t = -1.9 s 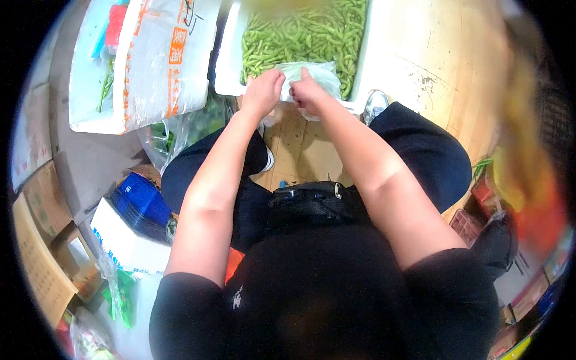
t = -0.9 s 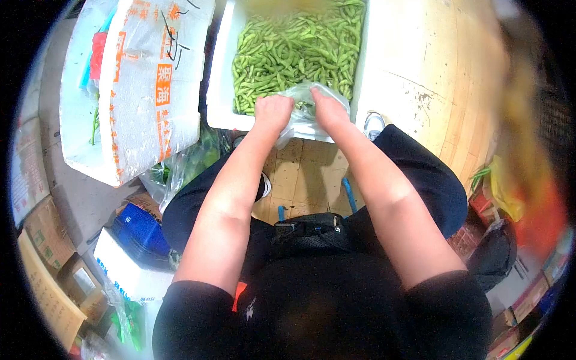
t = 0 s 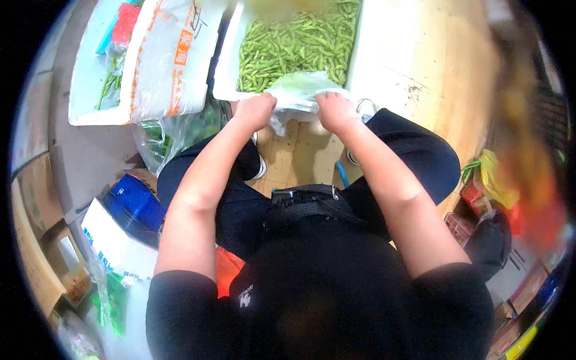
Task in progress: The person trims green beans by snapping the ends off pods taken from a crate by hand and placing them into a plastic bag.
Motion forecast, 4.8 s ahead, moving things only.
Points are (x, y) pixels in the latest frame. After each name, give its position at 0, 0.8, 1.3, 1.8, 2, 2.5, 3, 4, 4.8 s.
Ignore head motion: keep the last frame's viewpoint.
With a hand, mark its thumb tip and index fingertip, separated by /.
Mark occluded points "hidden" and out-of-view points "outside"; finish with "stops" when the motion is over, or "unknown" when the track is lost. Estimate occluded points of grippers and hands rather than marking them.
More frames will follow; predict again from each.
clear plastic bag: (301, 94) (312, 99) stops
green bean pod: hidden hidden (276, 68) (254, 36) (256, 47) (278, 57) (282, 52) (302, 46) (277, 32)
left hand: (266, 111)/(271, 106) (243, 108)/(260, 100) (235, 111)/(248, 99) (225, 62)/(228, 50) (247, 64)/(251, 55) (273, 65)/(273, 58) (281, 59)/(278, 62) (291, 65)/(297, 66) (271, 38)/(274, 29)
right hand: (326, 114)/(323, 103) (302, 75)/(302, 75) (278, 73)/(277, 70) (253, 43)/(253, 32) (259, 53)/(256, 41) (289, 61)/(279, 49) (301, 57)/(293, 56) (315, 52)/(315, 53) (282, 37)/(282, 29)

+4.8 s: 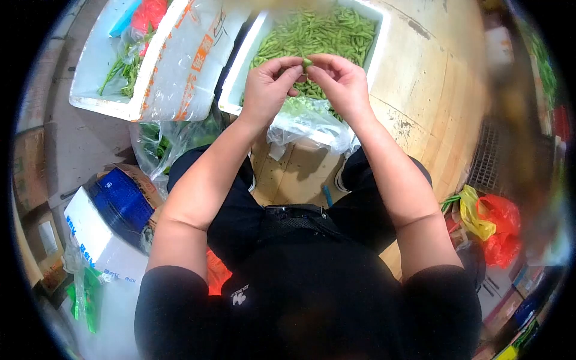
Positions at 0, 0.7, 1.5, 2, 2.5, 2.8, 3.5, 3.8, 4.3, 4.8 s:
green bean pod: (306, 65) (307, 68) (314, 75) (315, 68) (308, 71) (309, 70) (307, 72) (321, 60) (342, 62) (269, 62)
left hand: (300, 69)/(302, 60) (307, 78)/(307, 71) (314, 83)/(314, 79) (309, 73)/(312, 70) (301, 70)/(306, 73) (302, 69)/(306, 72) (300, 72)/(305, 75) (293, 73)/(297, 77) (116, 48)/(118, 44) (264, 53)/(282, 38)
right hand: (310, 71)/(311, 63) (312, 73)/(309, 68) (322, 72)/(319, 77) (324, 68)/(318, 66) (316, 74)/(312, 63) (317, 72)/(315, 64) (314, 74)/(312, 69) (332, 59)/(326, 56) (348, 57)/(343, 54) (340, 62)/(331, 58)

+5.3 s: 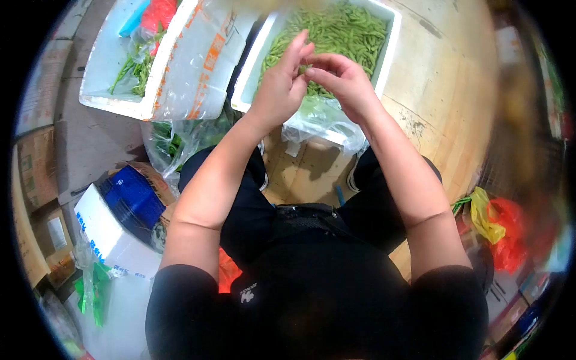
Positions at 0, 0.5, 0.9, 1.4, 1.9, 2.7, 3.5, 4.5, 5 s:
green bean pod: (301, 69) (325, 63) (315, 57) (295, 44) (325, 61) (324, 71) (327, 72) (326, 80) (316, 72)
left hand: (308, 74)/(303, 35) (320, 70)/(321, 62) (310, 60)/(312, 55) (287, 48)/(294, 40) (322, 70)/(321, 57) (322, 77)/(319, 69) (322, 75)/(324, 64) (323, 79)/(317, 64) (316, 80)/(315, 68)
right hand: (310, 72)/(306, 64) (332, 65)/(328, 62) (333, 61)/(329, 60) (351, 58)/(350, 45) (333, 65)/(329, 57) (332, 75)/(329, 68) (338, 68)/(330, 63) (331, 83)/(330, 72) (329, 74)/(318, 66)

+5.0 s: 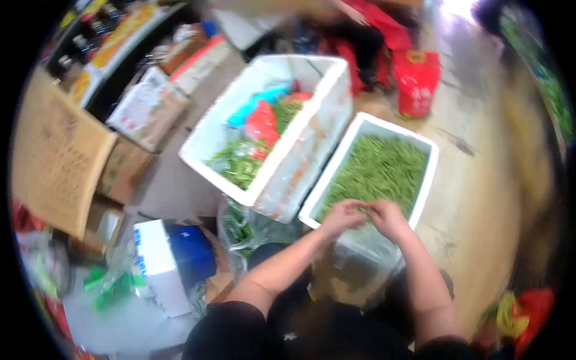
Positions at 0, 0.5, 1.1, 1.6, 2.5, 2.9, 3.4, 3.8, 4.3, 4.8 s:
green bean pod: (365, 210) (224, 151) hidden hidden hidden hidden hidden hidden hidden hidden
left hand: (365, 215)/(366, 206) (219, 146)/(216, 137) (272, 141)/(275, 125) (342, 265)/(343, 259) (348, 257)/(345, 256) (346, 238)/(346, 240) (364, 243)/(365, 242) (354, 246)/(356, 244) (340, 257)/(344, 258) (339, 230)/(337, 229)
right hand: (373, 212)/(367, 206) (395, 201)/(389, 195) (409, 202)/(404, 200) (422, 205)/(415, 212) (436, 202)/(426, 197) (390, 227)/(382, 228) (358, 245)/(353, 245) (365, 242)/(359, 236) (392, 263)/(390, 258) (387, 256)/(379, 245)

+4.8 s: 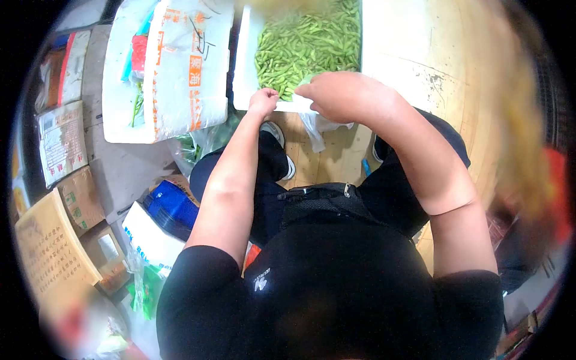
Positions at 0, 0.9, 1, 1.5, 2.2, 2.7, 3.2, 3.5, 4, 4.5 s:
green bean pod: hidden hidden hidden (258, 59) (276, 63) (278, 36) (280, 62) (286, 73) (269, 60) (268, 45)
handful of green bean pods: hidden (272, 73) (273, 73) (261, 66) (266, 98) (255, 64) hidden hidden hidden hidden
left hand: (276, 97)/(275, 96) (278, 80)/(278, 73) (278, 80)/(279, 75) (267, 56)/(267, 56) (283, 69)/(288, 73) (257, 45)/(254, 39) (276, 67)/(279, 61) (285, 78)/(285, 78) (266, 60)/(274, 65) (258, 51)/(269, 53)
right hand: (325, 104)/(310, 93) (321, 58)/(313, 48) (319, 59)/(309, 50) (299, 55)/(288, 42) (280, 57)/(271, 48) (283, 34)/(279, 27) (290, 66)/(278, 56) (293, 76)/(294, 73) (275, 64)/(273, 56) (274, 44)/(272, 42)

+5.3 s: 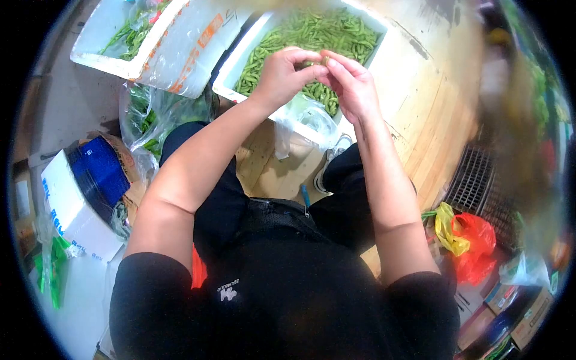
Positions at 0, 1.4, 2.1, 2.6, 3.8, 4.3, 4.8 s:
green bean pod: (324, 60) (327, 65) (326, 65) (315, 67) (339, 67) hidden hidden
left hand: (323, 71)/(318, 60) (327, 72)/(325, 69) (324, 71)/(320, 63) (318, 73)/(313, 63) (291, 60)/(288, 60) (297, 128)/(275, 123) (281, 129)/(280, 132)
right hand: (331, 61)/(322, 52) (336, 64)/(330, 61) (337, 64)/(332, 59) (325, 75)/(323, 63) (340, 72)/(338, 64) (367, 66)/(364, 60) (329, 124)/(322, 119)

